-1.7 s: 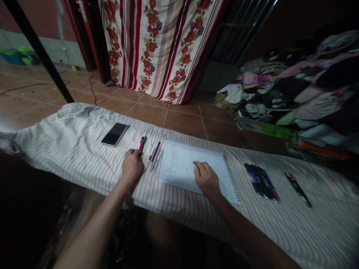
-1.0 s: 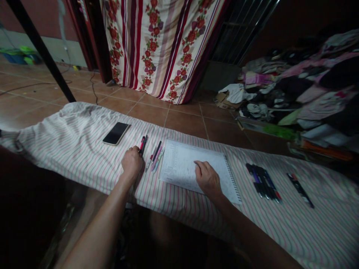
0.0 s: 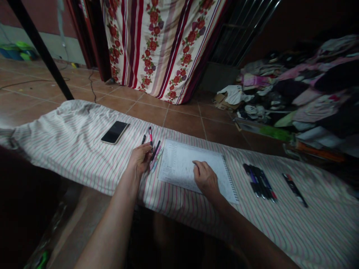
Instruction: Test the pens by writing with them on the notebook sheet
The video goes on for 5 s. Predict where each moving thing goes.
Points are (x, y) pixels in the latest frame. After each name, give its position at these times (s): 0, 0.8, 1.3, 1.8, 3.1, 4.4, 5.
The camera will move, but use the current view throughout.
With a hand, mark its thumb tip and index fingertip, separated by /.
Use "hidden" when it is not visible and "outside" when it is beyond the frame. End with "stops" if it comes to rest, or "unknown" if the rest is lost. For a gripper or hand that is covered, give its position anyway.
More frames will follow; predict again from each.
red pen barrel: (151, 140) (178, 148) (177, 153) hidden (194, 165) (195, 169) (196, 169)
left hand: (153, 148)/(152, 145) (185, 158)/(182, 152) (182, 160)/(184, 159) unknown

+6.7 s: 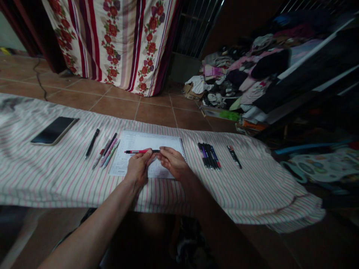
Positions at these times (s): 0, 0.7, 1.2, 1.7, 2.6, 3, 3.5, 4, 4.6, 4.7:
red pen barrel: (142, 152) (141, 151) (139, 152) (141, 152) (141, 152) (144, 152) (148, 151) (145, 158) stops
small black pen tip cone: hidden (161, 152) (167, 152) stops
left hand: (151, 152)/(152, 151) (150, 152)/(149, 152) (149, 152)/(148, 151) (150, 152)/(149, 152) (151, 152)/(150, 152) (153, 153)/(153, 153) (150, 150)/(148, 148) (149, 161)/(149, 160) (145, 158)/(147, 158) (145, 158)/(146, 158)
right hand: (161, 149)/(161, 150) (162, 149)/(164, 151) (167, 151)/(165, 150) (170, 152)/(167, 149) (173, 151)/(169, 148) (162, 154)/(159, 151) (162, 154)/(162, 152) (157, 154)/(159, 147) (148, 149)/(152, 152) (148, 149)/(151, 152)

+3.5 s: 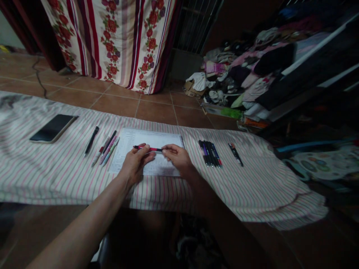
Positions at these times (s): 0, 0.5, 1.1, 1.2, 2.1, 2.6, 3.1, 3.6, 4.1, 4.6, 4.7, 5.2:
red pen barrel: (148, 149) (145, 156) (144, 154) stops
black pen grip section: hidden (154, 152) (154, 147) (153, 147) (152, 146) stops
left hand: (149, 147)/(147, 146) (149, 159)/(149, 158) (145, 155)/(146, 155) (144, 155)/(146, 156) (143, 154)/(145, 155) stops
right hand: (162, 152)/(162, 150) (157, 151)/(159, 145) (148, 147)/(151, 150) (148, 147)/(150, 149) (146, 145)/(148, 149) (145, 144)/(148, 148) (145, 145)/(149, 147) (146, 146)/(152, 143) (148, 147)/(153, 142) (150, 146)/(156, 140) (150, 145)/(156, 139) (147, 146)/(150, 143)

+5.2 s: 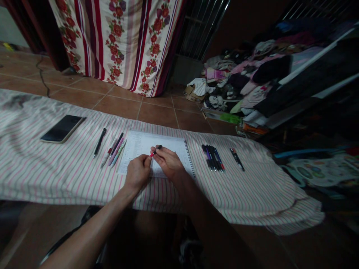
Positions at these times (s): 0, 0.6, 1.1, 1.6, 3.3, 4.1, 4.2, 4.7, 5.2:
red pen barrel: (151, 156) (151, 157) (149, 160) (144, 162) (153, 160) stops
black pen grip section: (158, 148) (160, 150) (160, 151) (159, 151) (182, 144) (177, 149) stops
thin white ink refill: hidden (155, 154) (154, 157) (153, 157) (162, 155) stops
left hand: (149, 157)/(151, 159) (150, 160)/(152, 154) (149, 163)/(153, 156) (151, 158)/(151, 160) (156, 158)/(156, 160) stops
right hand: (156, 150)/(158, 147) (161, 147)/(161, 145) (161, 148)/(162, 147) (160, 149)/(160, 147) (182, 147)/(181, 145) (186, 151)/(181, 148) (187, 150)/(182, 147) (179, 154)/(176, 154) (165, 155)/(164, 158)

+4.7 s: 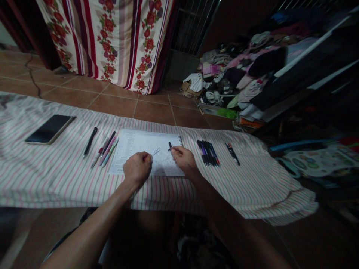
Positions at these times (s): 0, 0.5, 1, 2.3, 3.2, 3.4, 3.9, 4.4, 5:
red pen barrel: (146, 158) (147, 159) (146, 160) (135, 160) (137, 154) (136, 153) (125, 157) (118, 153) (129, 159)
thin white ink refill: (155, 152) (155, 154) (154, 155) (148, 150) (142, 141) stops
left hand: (149, 156)/(148, 158) (151, 156)/(150, 159) (152, 157)/(151, 158) (139, 158)/(140, 158) (137, 154)/(140, 152) (137, 155)/(140, 150) (130, 160)/(137, 156) (122, 157)/(128, 149) (134, 162)/(136, 156)
right hand: (172, 151)/(170, 150) (157, 152)/(157, 155) (157, 148)/(157, 150) (154, 145)/(157, 148) (153, 154)/(154, 153) (154, 155)/(154, 155) (152, 157)/(152, 156) (152, 158)/(150, 156) (131, 157)/(133, 155)

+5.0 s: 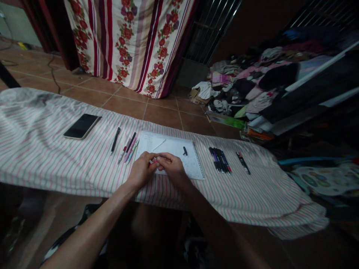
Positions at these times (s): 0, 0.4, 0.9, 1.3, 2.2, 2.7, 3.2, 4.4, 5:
red pen barrel: (153, 159) (157, 157) (158, 158) (157, 157) (154, 160) (155, 162) (156, 162) (142, 160) (142, 157)
left hand: (158, 163)/(159, 157) (155, 157)/(154, 154) (156, 153)/(154, 149) (156, 153)/(154, 148) (151, 161)/(153, 159) (153, 165)/(157, 159) (153, 165)/(159, 159) (149, 156)/(150, 157) (148, 155)/(149, 158)
right hand: (157, 157)/(156, 156) (162, 153)/(162, 155) (161, 156)/(161, 157) (162, 159)/(161, 158) (162, 158)/(162, 156) (158, 160)/(158, 158) (160, 160)/(159, 156) (162, 148)/(162, 149) (157, 144)/(160, 149)

